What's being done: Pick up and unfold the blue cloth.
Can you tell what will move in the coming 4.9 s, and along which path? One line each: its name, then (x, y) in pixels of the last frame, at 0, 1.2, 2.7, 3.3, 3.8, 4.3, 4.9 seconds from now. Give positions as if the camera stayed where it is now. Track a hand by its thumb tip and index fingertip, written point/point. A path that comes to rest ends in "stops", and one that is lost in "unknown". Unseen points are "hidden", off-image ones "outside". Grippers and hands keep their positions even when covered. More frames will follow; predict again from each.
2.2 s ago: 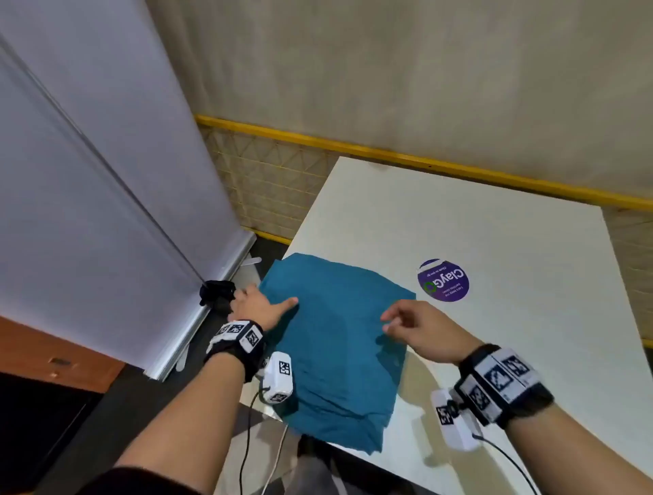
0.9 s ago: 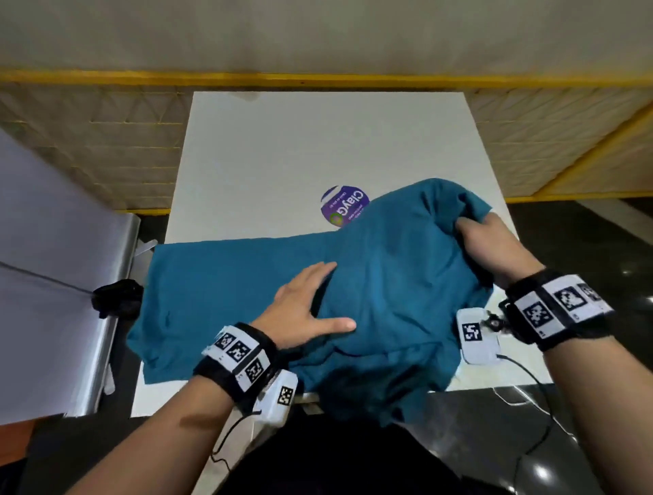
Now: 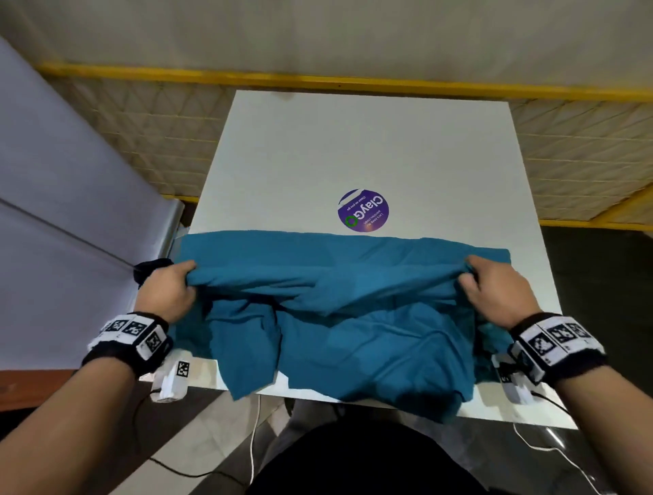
teal blue cloth: (342, 311) (351, 246) hidden hidden hidden hidden (363, 218)
left hand: (185, 290)/(197, 276) (312, 314)/(322, 256) unknown
right hand: (464, 272)/(465, 275) (384, 330)/(398, 270) unknown

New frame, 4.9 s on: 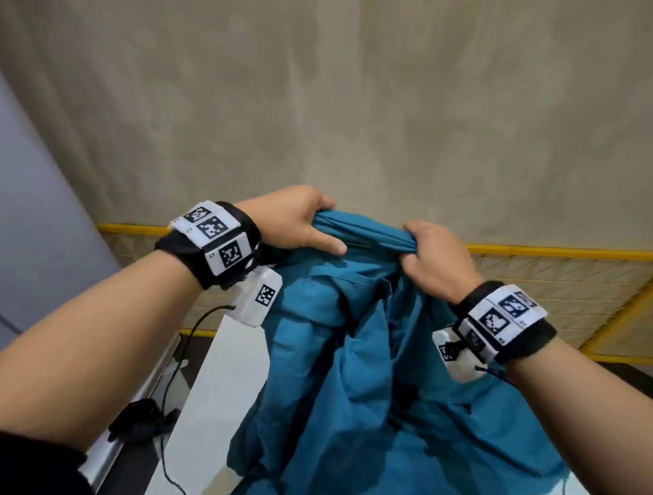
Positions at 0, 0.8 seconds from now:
left hand: (341, 249)/(328, 234) (272, 178)/(281, 206)
right hand: (406, 254)/(407, 252) (416, 277)/(431, 274)

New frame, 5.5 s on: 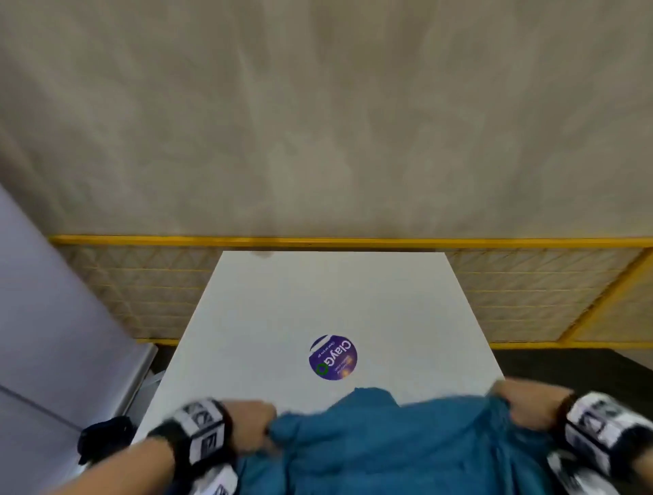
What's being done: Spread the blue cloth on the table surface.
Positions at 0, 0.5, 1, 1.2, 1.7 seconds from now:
teal blue cloth: (393, 449) (376, 46) (393, 239) (352, 304) (323, 241)
left hand: (260, 411)/(250, 395) outside (226, 172)/(208, 82) (385, 180)/(384, 161) (118, 135)/(150, 130)
right hand: (494, 382)/(496, 382) outside outside/(631, 34) (401, 112)/(411, 109) (604, 185)/(606, 185)

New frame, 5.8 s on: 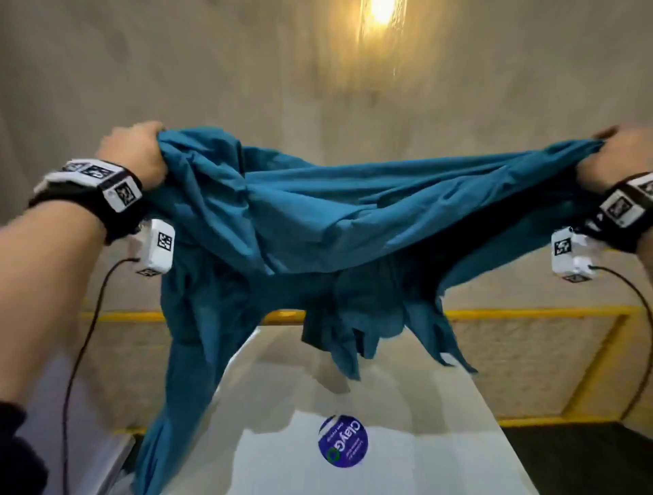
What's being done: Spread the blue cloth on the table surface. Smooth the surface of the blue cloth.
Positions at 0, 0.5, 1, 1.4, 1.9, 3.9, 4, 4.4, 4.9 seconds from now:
teal blue cloth: hidden hidden hidden outside outside (340, 419) (340, 419) (332, 402) (343, 393)

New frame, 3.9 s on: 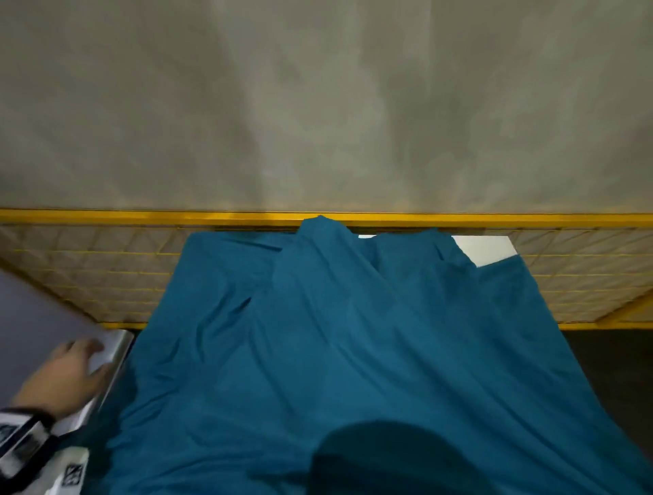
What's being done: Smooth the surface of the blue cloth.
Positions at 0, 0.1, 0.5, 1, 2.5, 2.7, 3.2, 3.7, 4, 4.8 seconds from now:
teal blue cloth: (352, 367) (352, 367) (344, 345) (359, 327) (358, 299) (360, 301) (373, 311) (396, 306) (394, 313) (366, 311)
left hand: (153, 362)/(121, 344) (200, 312)/(168, 283) (217, 272)/(215, 276) (273, 277)/(263, 260) (309, 221)/(314, 210) (311, 221)/(302, 191) (324, 217)/(317, 200) (341, 205)/(335, 201) (355, 251)/(348, 236) (365, 278)/(370, 264)

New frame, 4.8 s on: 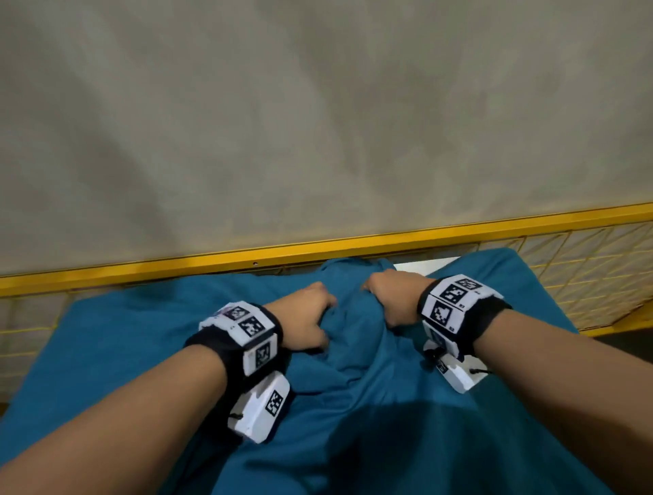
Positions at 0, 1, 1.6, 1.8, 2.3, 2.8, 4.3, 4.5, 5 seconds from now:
teal blue cloth: (337, 383) (331, 378) (316, 392) (287, 394) (240, 405) (231, 409) (260, 425) stops
left hand: (324, 346)/(330, 320) (312, 298)/(299, 275) (231, 320)/(221, 287) (177, 271)/(174, 261) (95, 329)/(93, 329) (151, 331)/(137, 315) (234, 345)/(227, 286) (209, 376)/(200, 294) outside
right hand: (381, 316)/(368, 309) (343, 282)/(359, 265) (354, 284)/(370, 264) (331, 291)/(341, 263) (286, 320)/(294, 274) (249, 329)/(257, 283) (237, 337)/(261, 281) (271, 347)/(297, 278) (243, 433)/(278, 327)

